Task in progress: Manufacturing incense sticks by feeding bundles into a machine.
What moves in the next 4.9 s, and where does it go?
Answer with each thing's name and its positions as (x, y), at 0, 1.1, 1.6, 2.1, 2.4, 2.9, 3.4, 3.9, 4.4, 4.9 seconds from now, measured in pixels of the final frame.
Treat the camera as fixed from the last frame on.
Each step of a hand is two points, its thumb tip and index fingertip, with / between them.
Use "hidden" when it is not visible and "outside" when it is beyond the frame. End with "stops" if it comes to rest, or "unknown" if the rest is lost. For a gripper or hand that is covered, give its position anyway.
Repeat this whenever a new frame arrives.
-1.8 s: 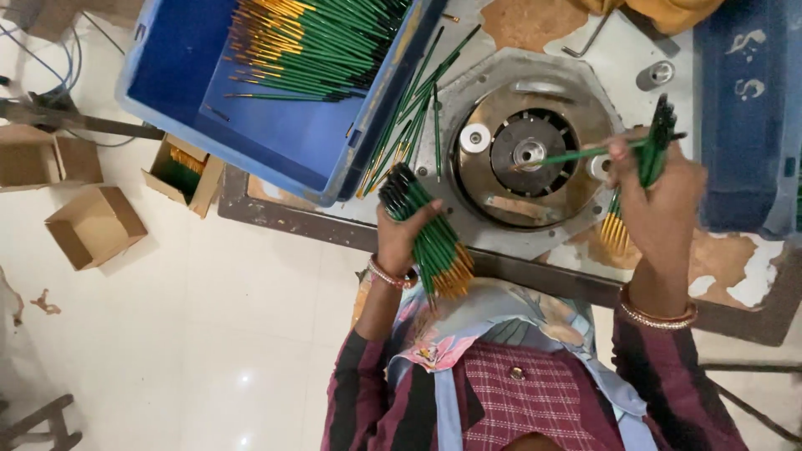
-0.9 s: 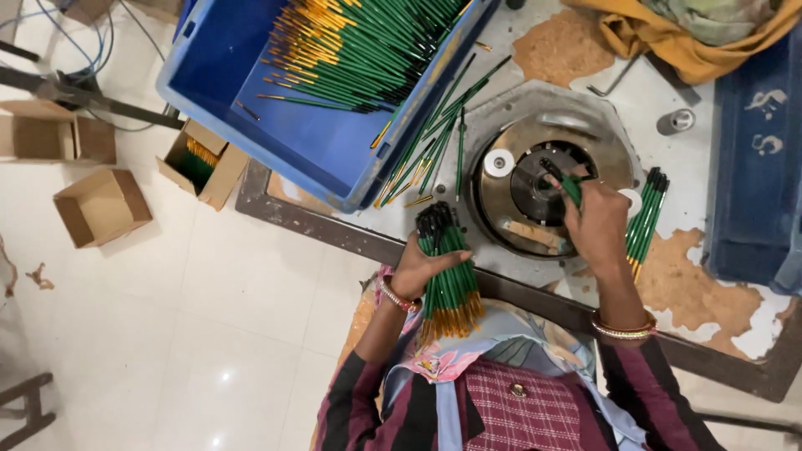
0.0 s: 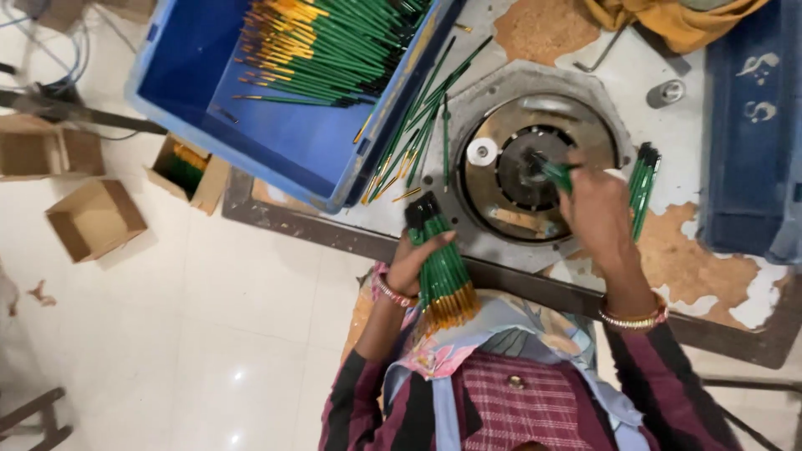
large bundle of green brushes: (439, 262) (436, 255) (439, 258) (460, 248) (434, 257) (440, 256) (445, 252) (437, 254) (432, 253) (426, 257)
small bunch of green brushes: (559, 175) (691, 202) (556, 171) (505, 241) (663, 198) (553, 170) (581, 210) (560, 169) (547, 178) (686, 195)
left hand: (442, 233)/(441, 227) (447, 224)/(443, 216) (452, 238)/(445, 224) (481, 251)/(474, 219) (440, 222)/(439, 215) (453, 241)/(447, 228) (469, 247)/(461, 221) (443, 231)/(442, 221) (438, 238)/(436, 221) (433, 234)/(430, 223)
right hand: (571, 185)/(579, 170) (623, 182)/(629, 181) (556, 185)/(560, 161) (512, 228)/(524, 210) (595, 175)/(603, 168) (554, 191)/(564, 175) (547, 217)/(557, 205) (558, 185)/(569, 165) (551, 188)/(552, 167) (672, 189)/(698, 189)

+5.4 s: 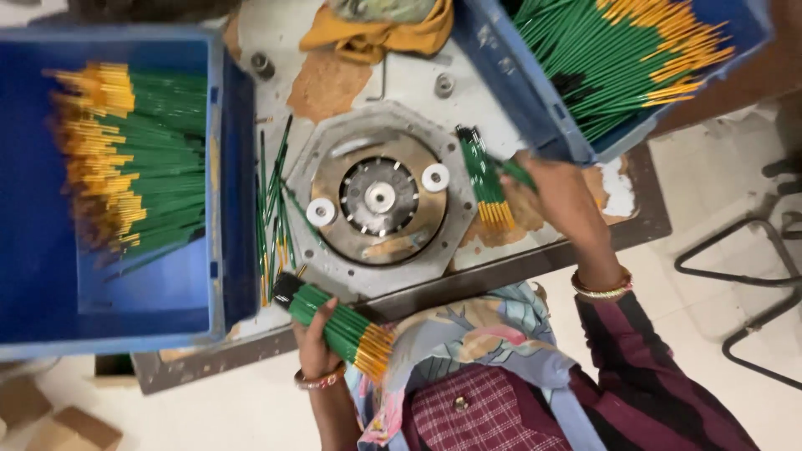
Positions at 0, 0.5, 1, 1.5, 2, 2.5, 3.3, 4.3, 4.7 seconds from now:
large bundle of green brushes: (335, 326) (348, 317) (360, 313) (350, 328) (360, 317) (332, 310) (357, 312) (356, 309) (344, 303)
small bunch of green brushes: (520, 175) (602, 93) hidden hidden hidden hidden hidden hidden hidden
small bunch of green brushes: hidden hidden (394, 281) (399, 197) (399, 199) (441, 153) (410, 187) (427, 179) (446, 180)
left hand: (334, 304)/(325, 293) (345, 294)/(338, 280) (373, 302)/(354, 281) (342, 307)/(337, 300) (368, 302)/(361, 290) (354, 296)/(344, 283) (360, 296)/(356, 282) (367, 292)/(363, 283) (346, 281)/(342, 277)
right hand: (509, 174)/(519, 160) (577, 99)/(582, 75) (401, 272)/(395, 256) (406, 196)/(404, 192) (389, 200)/(386, 198) (419, 194)/(427, 198) (409, 186)/(426, 189) (398, 199)/(403, 201) (419, 182)/(419, 194)

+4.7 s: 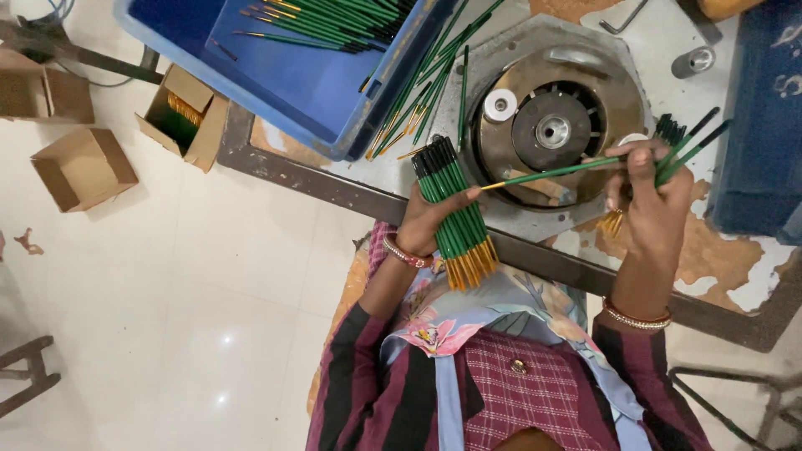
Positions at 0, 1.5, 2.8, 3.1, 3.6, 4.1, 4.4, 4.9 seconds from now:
large bundle of green brushes: (454, 214) (441, 228) (431, 225) (436, 230) (450, 226) (437, 222) (439, 225) (453, 234)
small bunch of green brushes: (667, 165) (569, 138) (726, 170) (585, 148) (637, 142) (733, 181) (576, 146) (648, 139)
left hand: (472, 196)/(466, 189) (454, 210)/(454, 197) (455, 196)/(448, 186) (450, 210)/(444, 198) (463, 220)/(461, 200) (459, 194)/(458, 191) (451, 211)/(439, 196) (475, 231)/(474, 216)
right hand: (635, 149)/(614, 160) (573, 143)/(582, 125) (690, 145)/(679, 154) (585, 154)/(592, 135) (580, 147)/(577, 132) (656, 145)/(654, 151) (572, 160)/(584, 146) (584, 152)/(578, 146)

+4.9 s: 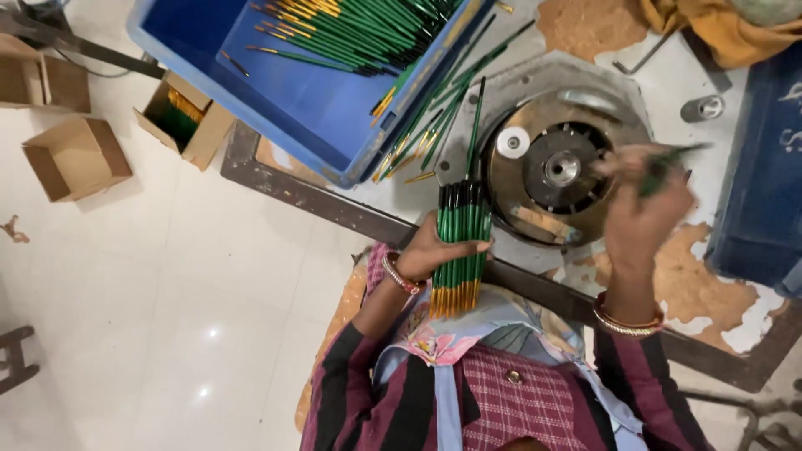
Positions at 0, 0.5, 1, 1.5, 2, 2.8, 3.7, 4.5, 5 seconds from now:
large bundle of green brushes: (460, 248) (447, 244) (450, 242) (462, 240) (447, 251) (467, 249) (436, 244) (444, 240) (445, 245)
small bunch of green brushes: (657, 172) (737, 218) (579, 168) (531, 228) (585, 180) (532, 239) (581, 185) (714, 238) (575, 175)
left hand: (482, 247)/(481, 231) (463, 218)/(465, 209) (464, 230)/(461, 215) (488, 251)/(485, 231) (459, 232)/(453, 215) (490, 250)/(489, 226) (455, 227)/(449, 215) (470, 224)/(464, 215) (458, 236)/(452, 217)
right hand: (594, 178)/(588, 172) (677, 187)/(678, 187) (574, 185)/(582, 177) (567, 200)/(569, 182) (599, 190)/(607, 189) (551, 232)/(550, 197) (582, 196)/(596, 172) (630, 204)/(627, 199) (573, 191)/(584, 179)

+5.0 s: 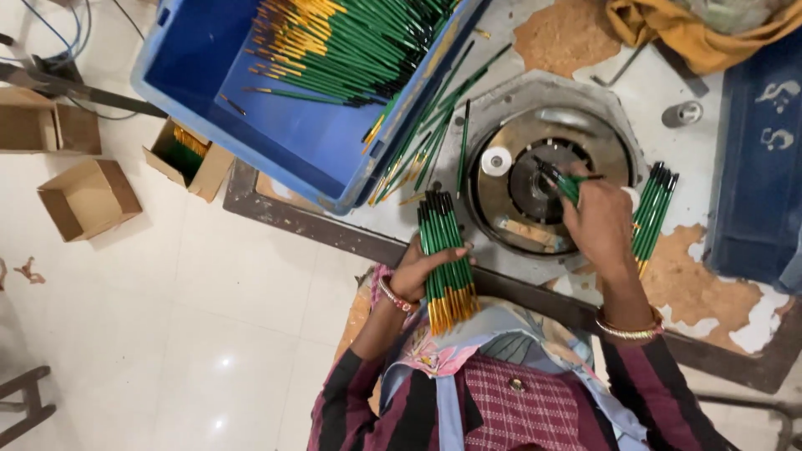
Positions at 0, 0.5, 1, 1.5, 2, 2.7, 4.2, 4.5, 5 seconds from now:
large bundle of green brushes: (445, 262) (469, 267) (459, 264) (441, 259) (450, 271) (448, 258) (448, 258) (444, 264) (463, 267)
small bunch of green brushes: (565, 185) (612, 216) (620, 224) (573, 188) (601, 185) (586, 192) (578, 191) (567, 184) (494, 255)
left hand: (457, 252)/(450, 234) (491, 272)/(488, 256) (484, 281)/(488, 252) (457, 252)/(450, 240) (470, 261)/(465, 246) (459, 247)/(456, 231) (463, 246)/(458, 236) (462, 251)/(459, 235) (487, 269)/(484, 252)
right hand: (565, 201)/(575, 188) (575, 202)/(570, 192) (574, 236)/(579, 221) (568, 202)/(580, 174) (577, 184)/(594, 167) (590, 193)/(605, 185) (575, 206)/(588, 194) (568, 204)/(574, 176) (495, 268)/(503, 239)

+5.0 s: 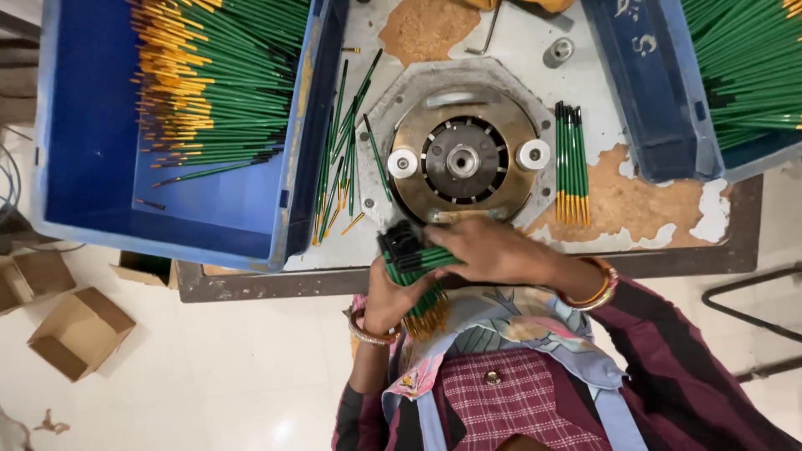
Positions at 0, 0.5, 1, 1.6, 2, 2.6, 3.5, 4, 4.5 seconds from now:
small bunch of green brushes: (432, 258) (531, 178) (484, 170) (452, 259) (507, 164) (491, 166) (557, 174) (477, 161) (463, 215)
left hand: (434, 272)/(428, 257) (408, 255)/(405, 244) (413, 269)/(406, 253) (440, 283)/(437, 264) (413, 252)/(410, 246) (412, 260)/(407, 247) (410, 262)/(405, 248) (411, 259)/(411, 242) (419, 266)/(413, 248)
right hand: (437, 270)/(436, 240) (513, 178)/(532, 167) (484, 185)/(488, 168) (464, 229)/(465, 196) (505, 172)/(512, 160) (489, 176)/(488, 149) (517, 171)/(527, 159) (480, 177)/(477, 149) (466, 204)/(454, 176)

